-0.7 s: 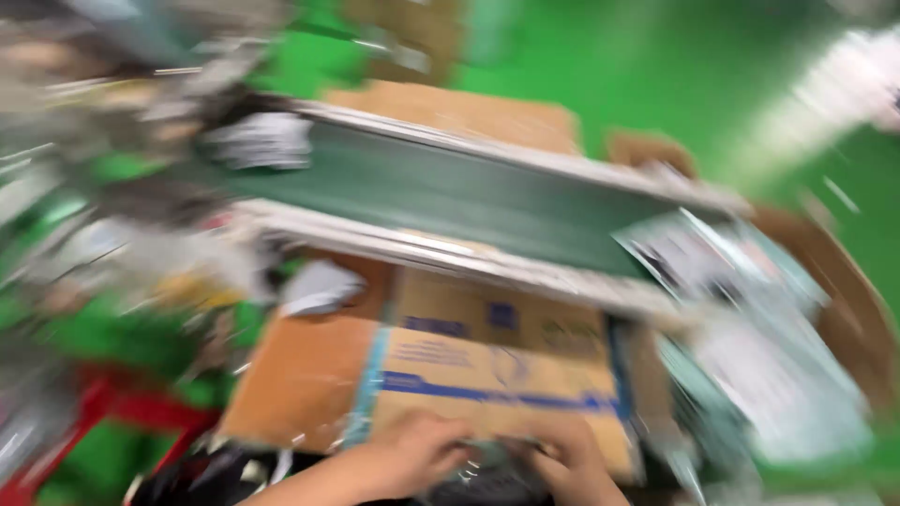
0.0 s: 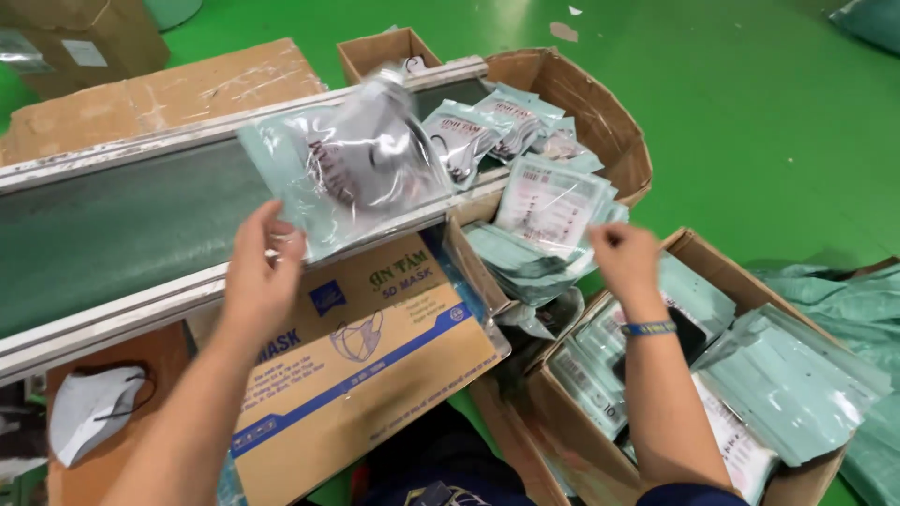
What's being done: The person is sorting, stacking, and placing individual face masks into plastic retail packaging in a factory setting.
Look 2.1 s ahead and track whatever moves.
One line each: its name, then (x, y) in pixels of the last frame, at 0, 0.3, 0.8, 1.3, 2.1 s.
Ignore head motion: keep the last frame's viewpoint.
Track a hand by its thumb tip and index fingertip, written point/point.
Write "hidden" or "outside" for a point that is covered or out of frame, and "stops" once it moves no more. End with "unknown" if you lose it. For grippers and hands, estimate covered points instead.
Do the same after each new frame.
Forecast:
filled plastic mask pouch: (352, 162) (454, 122) stops
bunch of empty teal pouches: (551, 205) (546, 195) (561, 193) (565, 223) (290, 435)
left hand: (301, 246)/(295, 225) (396, 281)/(394, 259) (577, 240)/(576, 239) (525, 190)/(527, 186) (181, 419)/(176, 414)
right hand: (585, 233)/(591, 236) (551, 233)/(568, 247) (634, 227)/(632, 214) (593, 255)/(599, 238) (302, 439)/(305, 414)

